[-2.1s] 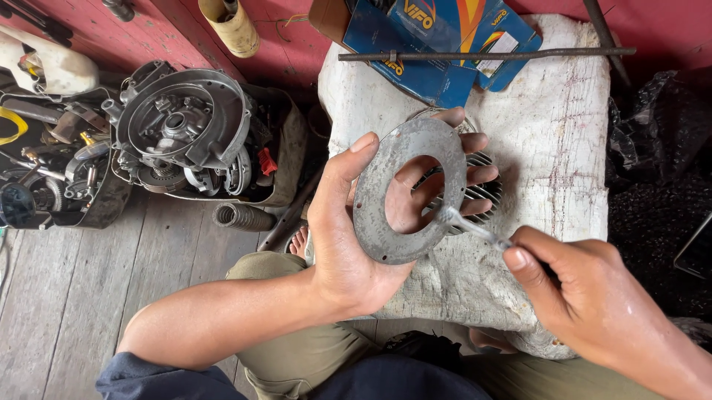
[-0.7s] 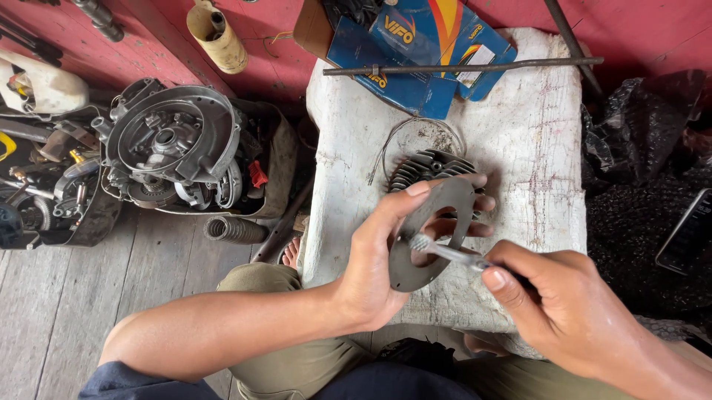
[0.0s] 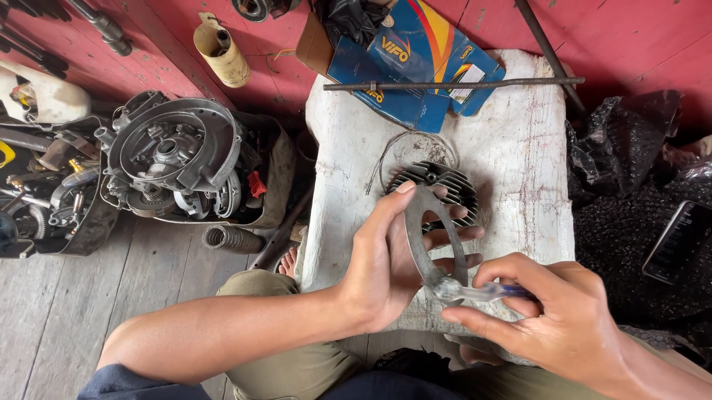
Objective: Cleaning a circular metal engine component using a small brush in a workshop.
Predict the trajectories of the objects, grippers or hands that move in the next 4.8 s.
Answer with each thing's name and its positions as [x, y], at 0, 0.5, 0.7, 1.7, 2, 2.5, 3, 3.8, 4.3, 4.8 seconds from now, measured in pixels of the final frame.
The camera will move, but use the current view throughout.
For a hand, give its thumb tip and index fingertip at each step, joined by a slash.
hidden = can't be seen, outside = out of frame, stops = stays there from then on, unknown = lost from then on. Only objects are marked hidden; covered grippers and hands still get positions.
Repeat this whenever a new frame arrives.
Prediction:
flat metal ring plate: [436, 243] [478, 231] [485, 234] [440, 245] [439, 243] [436, 239] [431, 237] [427, 230] [430, 236] [430, 238]
small toothbrush: [482, 292] [619, 261] [640, 256] [487, 232] [478, 233] [436, 287] [481, 224] [446, 255] [449, 260] [453, 250]
left hand: [409, 186]/[444, 198] [424, 179]/[472, 208] [414, 174]/[475, 212] [433, 195]/[498, 202] [432, 194]/[489, 207] [429, 198]/[488, 203] [426, 191]/[487, 192] [416, 185]/[480, 185] [422, 191]/[486, 192] [424, 191]/[485, 193]
right hand: [448, 317]/[487, 294] [529, 251]/[548, 272] [545, 248]/[557, 270] [517, 248]/[497, 257] [513, 248]/[506, 265] [479, 293]/[477, 293] [517, 238]/[510, 252] [481, 267]/[489, 278] [486, 267]/[491, 280] [484, 264]/[491, 288]

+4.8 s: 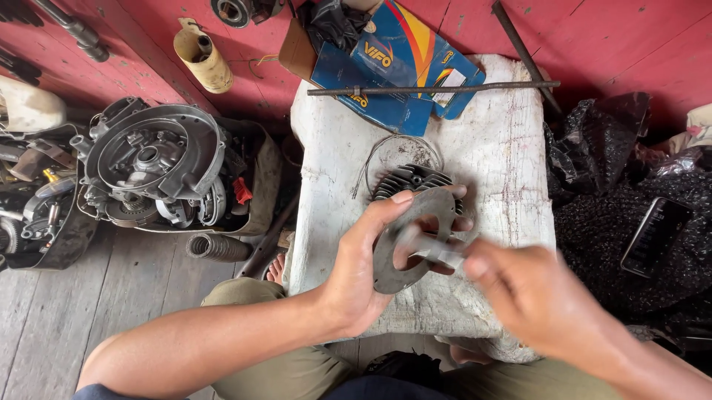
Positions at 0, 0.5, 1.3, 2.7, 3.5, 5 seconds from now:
small toothbrush: [438, 251] [447, 236] [435, 259] [421, 277] [448, 229] [460, 212]
right hand: [469, 264]/[476, 288] [486, 250]/[488, 273] [462, 267]/[466, 291] [452, 287]/[462, 300] [481, 246]/[485, 274] [493, 231]/[502, 259]

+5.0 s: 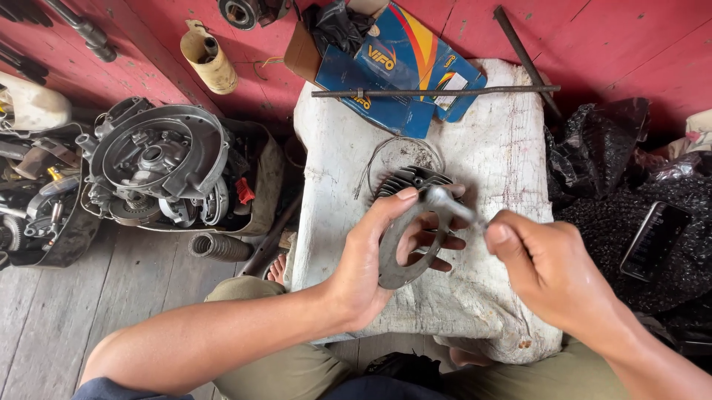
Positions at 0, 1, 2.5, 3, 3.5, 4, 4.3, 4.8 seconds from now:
small toothbrush: [462, 211] [434, 254] [449, 220] [458, 206] [421, 269] [449, 220] [434, 250] [451, 214]
right hand: [494, 231]/[503, 259] [464, 263]/[477, 293] [483, 239]/[493, 271] [487, 226]/[491, 269] [447, 278]/[468, 301] [482, 238]/[481, 269] [461, 261]/[480, 292] [478, 232]/[482, 275]

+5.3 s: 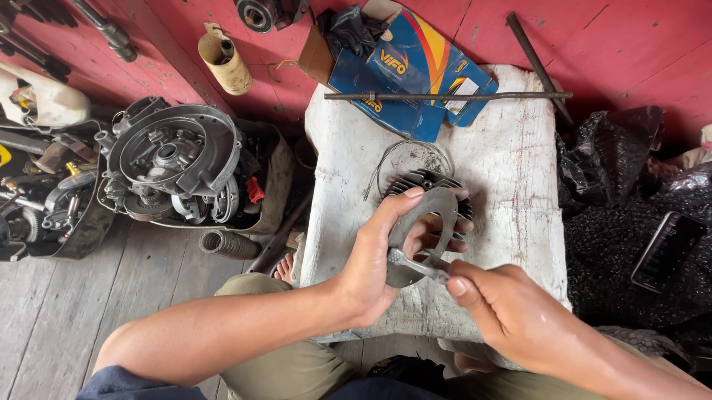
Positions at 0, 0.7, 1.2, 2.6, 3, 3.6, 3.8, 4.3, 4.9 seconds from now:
small toothbrush: [425, 269] [460, 212] [430, 265] [431, 265] [456, 229] [431, 270] [448, 245] [437, 264] [433, 279]
right hand: [451, 283]/[469, 306] [479, 238]/[484, 283] [455, 286]/[467, 304] [464, 280]/[474, 294] [489, 252]/[501, 278] [465, 282]/[473, 296] [473, 268]/[486, 289] [466, 276]/[471, 292] [454, 293]/[474, 307]

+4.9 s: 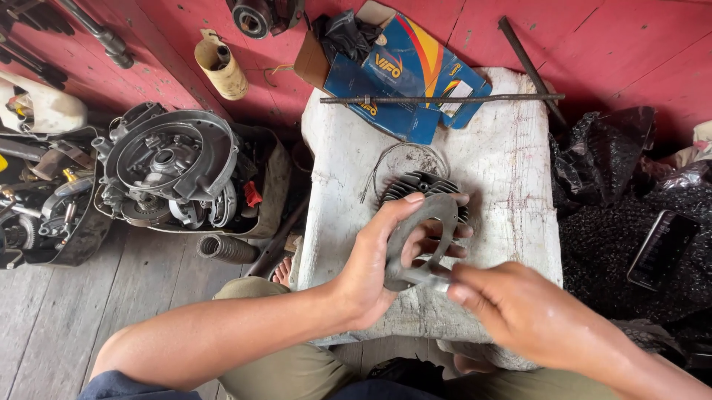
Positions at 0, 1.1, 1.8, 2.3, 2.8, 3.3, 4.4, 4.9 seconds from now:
small toothbrush: [429, 280] [426, 280] [427, 277] [454, 231] [438, 264] [440, 257] [451, 244] [430, 286]
right hand: [451, 294]/[471, 307] [452, 295]/[470, 308] [458, 290]/[469, 299] [479, 256]/[491, 278] [467, 276]/[469, 282] [464, 274]/[482, 292] [483, 262]/[491, 286] [457, 298]/[475, 307]

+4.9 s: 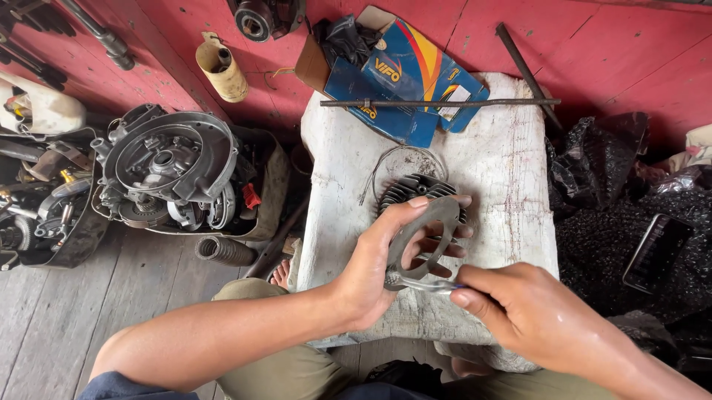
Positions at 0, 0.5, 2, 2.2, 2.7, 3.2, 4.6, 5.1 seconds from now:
small toothbrush: [429, 286] [467, 227] [467, 232] [432, 284] [441, 268] [473, 225] hidden hidden
right hand: [456, 298]/[473, 307] [496, 247]/[511, 267] [496, 250]/[510, 272] [462, 292]/[462, 291] [466, 281]/[474, 294] [498, 242]/[516, 266] unknown

